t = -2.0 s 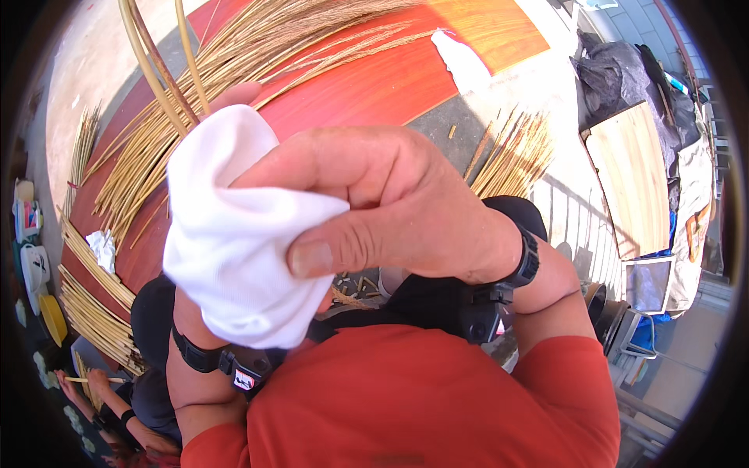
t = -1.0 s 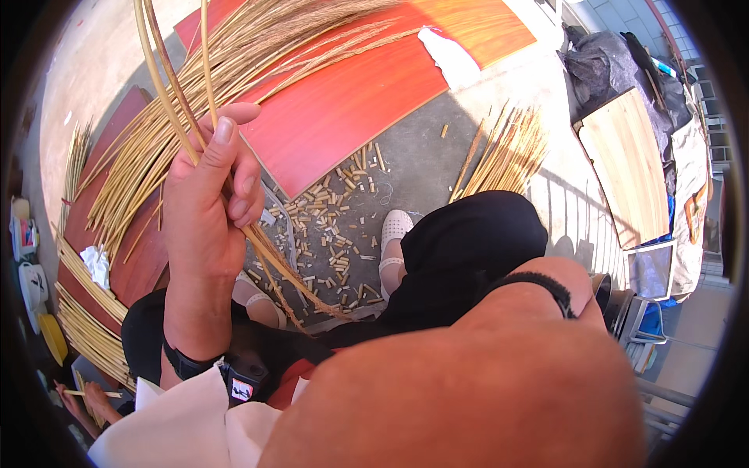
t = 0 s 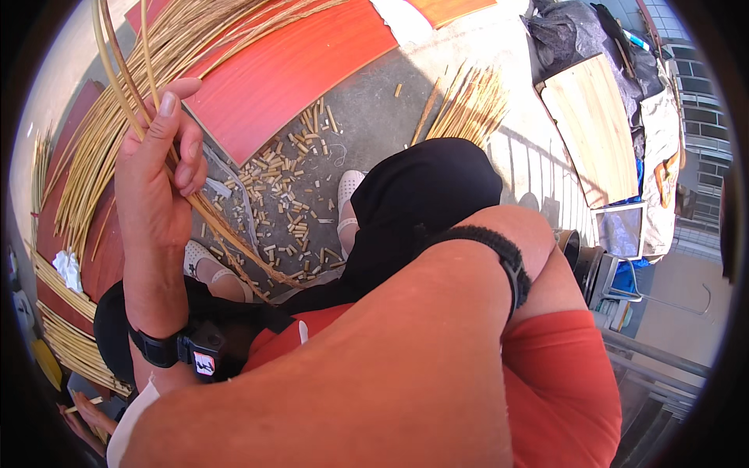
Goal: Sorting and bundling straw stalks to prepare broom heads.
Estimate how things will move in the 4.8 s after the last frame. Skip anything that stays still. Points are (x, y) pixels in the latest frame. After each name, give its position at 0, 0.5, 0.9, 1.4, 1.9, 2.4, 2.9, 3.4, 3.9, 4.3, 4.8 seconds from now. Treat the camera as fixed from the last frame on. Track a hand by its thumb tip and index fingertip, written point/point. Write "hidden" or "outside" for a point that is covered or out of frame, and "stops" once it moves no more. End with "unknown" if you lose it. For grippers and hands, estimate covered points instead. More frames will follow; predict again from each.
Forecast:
white cloth: (131, 421) hidden hidden hidden hidden hidden hidden hidden (289, 436) (298, 424) (360, 433)
small bunch of straw stalks: (154, 135) (165, 138) (154, 142) (172, 144) (160, 150) (177, 141) (174, 144) (180, 143) (223, 185) (220, 141) (225, 135)
left hand: (169, 90)/(198, 77) (178, 102)/(204, 91) (167, 101)/(191, 93) (186, 99)/(211, 86) (175, 101)/(201, 90) (194, 97)/(217, 88) (194, 102)/(213, 94) (201, 101)/(221, 90) (226, 89)/(240, 96) (229, 86)/(246, 88) (236, 91)/(255, 92)
right hand: outside outside outside outside outside outside/(224, 451) (259, 457)/(236, 442) (259, 437)/(245, 423) outside/(299, 466) outside outside

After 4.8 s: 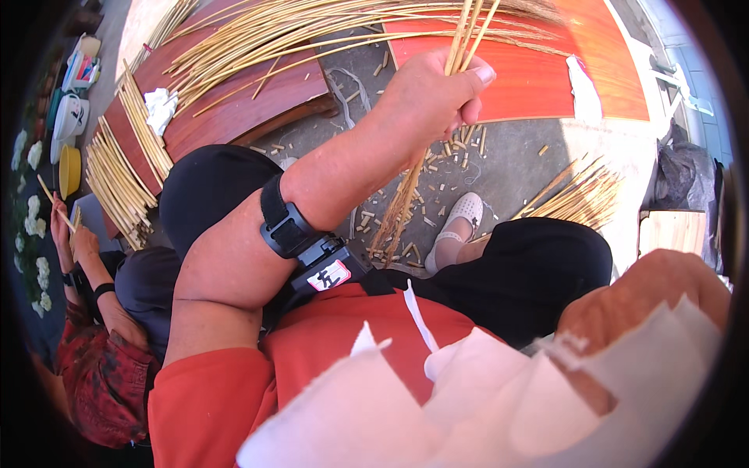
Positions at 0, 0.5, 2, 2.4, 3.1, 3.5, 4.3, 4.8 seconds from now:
white cloth: (468, 409) (396, 402) (531, 354) (581, 93) (553, 63) stops
small bunch of straw stalks: (447, 94) (444, 89) (435, 96) (406, 50) (456, 79) (474, 112) (455, 110) (477, 107)
left hand: (487, 70)/(488, 79) (487, 70)/(489, 79) (476, 59)/(480, 70) (432, 26)/(450, 49) (474, 71)/(478, 91) (489, 118)/(493, 122) (466, 99)/(466, 111) (494, 123)/(488, 129)

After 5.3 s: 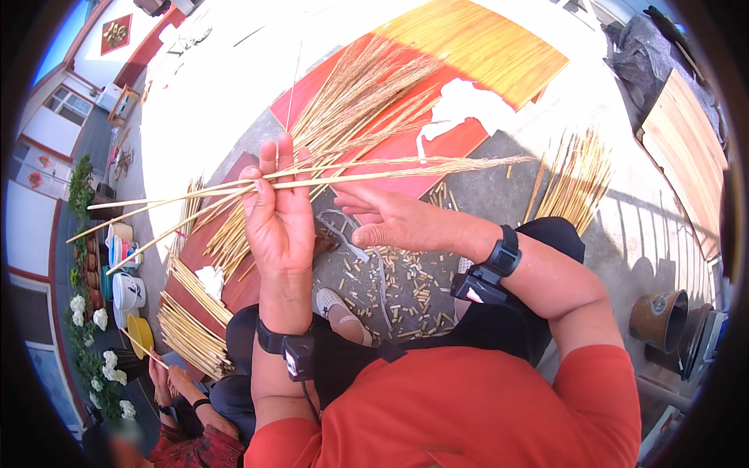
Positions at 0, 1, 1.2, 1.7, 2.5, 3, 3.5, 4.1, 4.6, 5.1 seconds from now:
small bunch of straw stalks: (293, 178) (429, 162) (436, 161) (429, 170) (441, 128) (468, 140) (470, 176) (508, 218) (498, 195) (500, 202)
left hand: (257, 174)/(253, 171) (399, 208)/(404, 205) (374, 214)/(375, 211) (403, 225)/(410, 218) (384, 197)/(391, 189) (394, 219)/(404, 212) (352, 239)/(350, 238) (340, 210)/(352, 204) (343, 235)/(352, 230) (346, 231)/(354, 225)
right hand: (349, 233)/(342, 213) (418, 172)/(412, 175) (419, 176)/(415, 176) (427, 146)/(415, 153) (447, 122)/(438, 123) (493, 97)/(473, 95) (489, 102)/(474, 105) (563, 151)/(554, 149) (536, 135)/(530, 137) (539, 143)/(532, 145)

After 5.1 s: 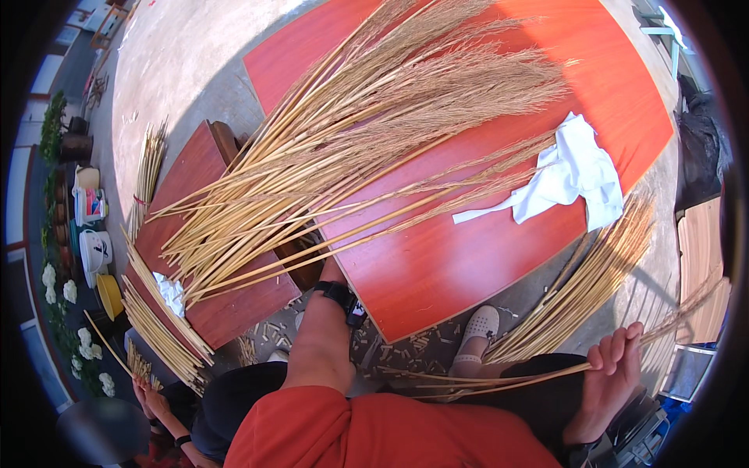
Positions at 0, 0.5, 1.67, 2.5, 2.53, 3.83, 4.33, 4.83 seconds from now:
small bunch of straw stalks: (562, 372) (567, 404) (568, 422) (566, 416) (565, 416) outside (331, 297) (328, 340)
single straw stalk: hidden hidden (322, 425) (350, 212) (349, 209) hidden hidden hidden
left hand: (341, 242)/(352, 234) (358, 248)/(364, 235) outside (224, 307)/(231, 299) (225, 303)/(231, 295) (401, 436)/(412, 430) (351, 322)/(357, 313) (275, 283)/(287, 266)
right hand: (640, 332)/(632, 327) (631, 373)/(621, 370) (626, 393)/(619, 390) (628, 384)/(618, 381) (627, 383)/(617, 380) outside (391, 342)/(398, 293) (363, 375)/(359, 367)

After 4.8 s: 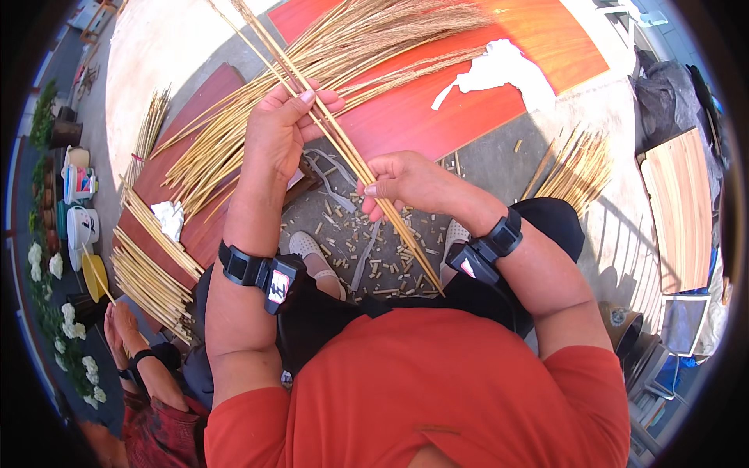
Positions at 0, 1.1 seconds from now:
small bunch of straw stalks: (339, 143) (268, 130)
left hand: (310, 87)/(319, 80) (174, 114)/(182, 106)
right hand: (366, 185)/(361, 189) (458, 105)/(422, 124)

